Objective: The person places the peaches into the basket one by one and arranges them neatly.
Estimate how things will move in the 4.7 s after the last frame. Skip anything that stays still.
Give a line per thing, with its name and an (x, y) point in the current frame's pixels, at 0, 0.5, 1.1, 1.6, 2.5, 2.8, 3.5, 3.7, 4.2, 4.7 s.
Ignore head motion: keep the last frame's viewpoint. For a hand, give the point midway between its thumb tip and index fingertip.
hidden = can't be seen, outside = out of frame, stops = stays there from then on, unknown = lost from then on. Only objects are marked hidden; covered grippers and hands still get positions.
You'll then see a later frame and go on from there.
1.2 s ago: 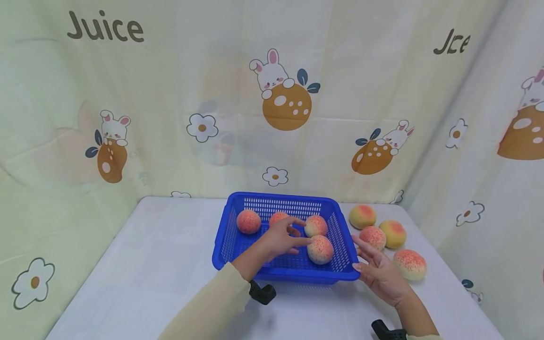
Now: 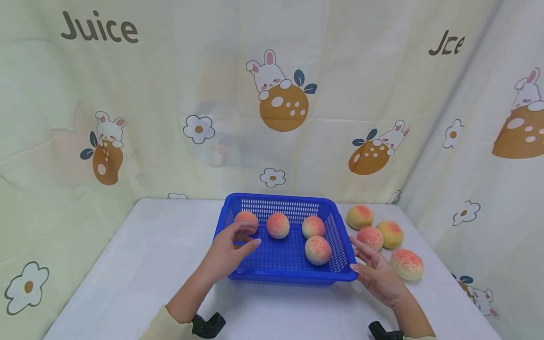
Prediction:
left hand: (268, 231) (244, 231) (223, 234) (224, 236) (229, 239) stops
right hand: (357, 246) (356, 246) (356, 246) (361, 245) (371, 241) (378, 240) (393, 238) (398, 237) (410, 238) (413, 242)

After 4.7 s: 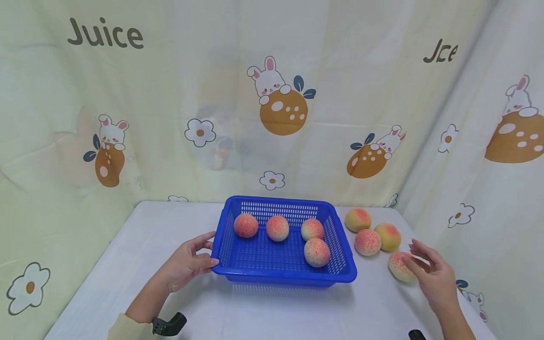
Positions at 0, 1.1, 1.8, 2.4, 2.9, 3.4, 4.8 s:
large pink and cream peach: (403, 267) (404, 266) (404, 266) (403, 266) (402, 265) (400, 263) (386, 251)
right hand: (410, 244) (410, 252) (409, 253) (409, 254) (407, 253) (402, 252) (390, 240)

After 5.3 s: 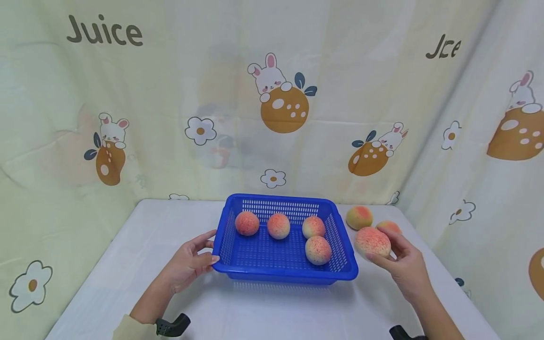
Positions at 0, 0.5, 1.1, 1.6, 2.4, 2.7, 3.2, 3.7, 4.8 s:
large pink and cream peach: (373, 244) (355, 239) (336, 236) (325, 237) (304, 236) (296, 238) (288, 243) (284, 245) (282, 247)
right hand: (377, 235) (361, 232) (343, 228) (331, 229) (310, 229) (303, 232) (295, 237) stops

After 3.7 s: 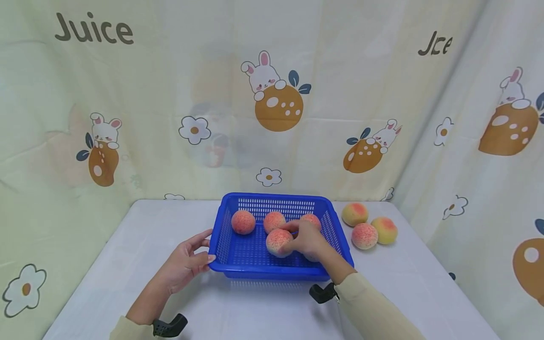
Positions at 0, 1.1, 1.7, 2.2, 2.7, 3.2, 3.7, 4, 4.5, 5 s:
right hand: (287, 236) (288, 236) (296, 231) (316, 222) (342, 213) (367, 216) (373, 226) (371, 227) stops

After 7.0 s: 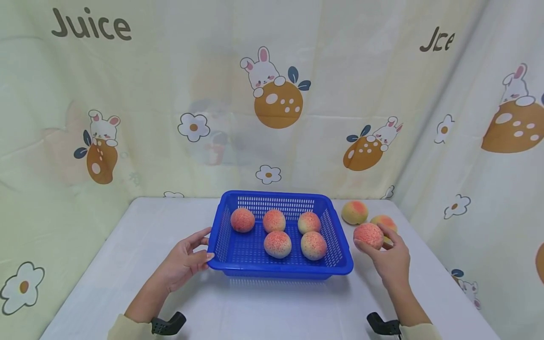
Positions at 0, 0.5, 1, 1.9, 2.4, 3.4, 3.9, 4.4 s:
round speckled pink peach: (368, 237) (364, 236) (360, 233) (339, 227) (325, 226) (299, 225) (287, 227) (274, 228)
right hand: (374, 229) (370, 227) (366, 223) (345, 219) (333, 218) (306, 218) (293, 220) (280, 222)

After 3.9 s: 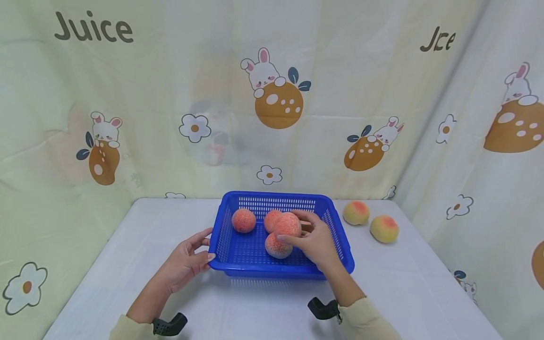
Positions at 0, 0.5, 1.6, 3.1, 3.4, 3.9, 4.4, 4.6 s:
round speckled pink peach: (287, 228) (274, 229) (254, 233) (240, 239) stops
right hand: (294, 220) (281, 222) (261, 227) (248, 233) stops

